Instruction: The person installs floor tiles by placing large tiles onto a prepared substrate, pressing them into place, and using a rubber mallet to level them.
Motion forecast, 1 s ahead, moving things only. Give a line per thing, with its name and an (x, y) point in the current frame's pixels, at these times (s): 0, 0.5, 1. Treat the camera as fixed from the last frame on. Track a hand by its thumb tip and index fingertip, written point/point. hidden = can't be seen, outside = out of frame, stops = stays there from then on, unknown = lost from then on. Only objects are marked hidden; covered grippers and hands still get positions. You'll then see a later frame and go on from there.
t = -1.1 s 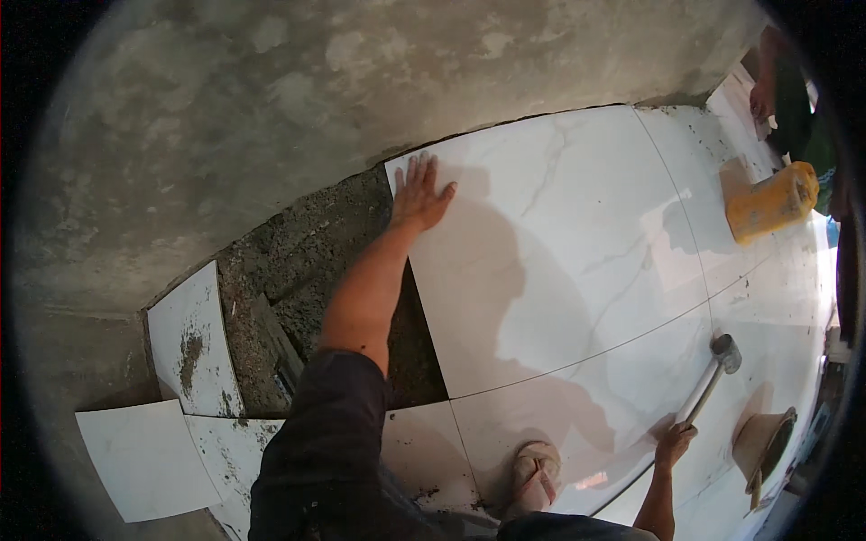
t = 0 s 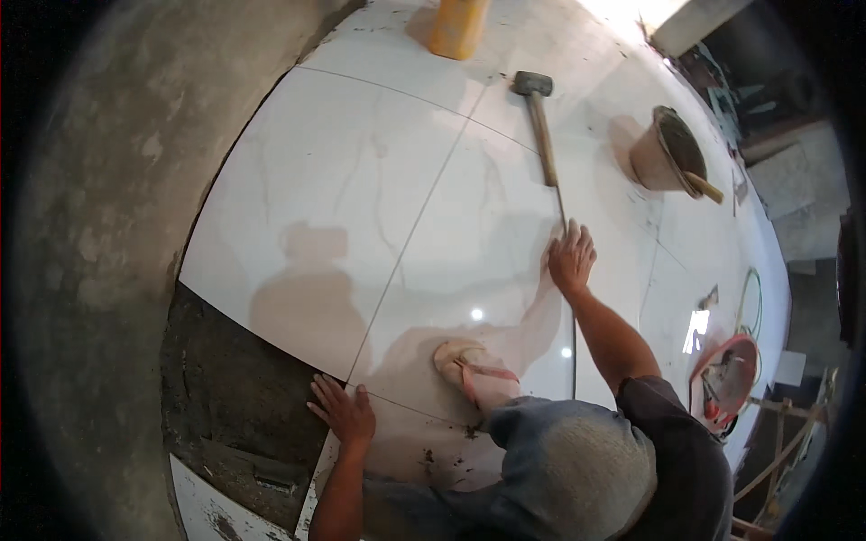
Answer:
large white floor tile: (618, 287) (630, 312) (670, 318)
left hand: (358, 386)/(320, 377) (353, 454)/(320, 438) (397, 528)/(358, 525)
right hand: (556, 241)/(575, 220) (606, 317)/(617, 294) (696, 316)/(707, 315)

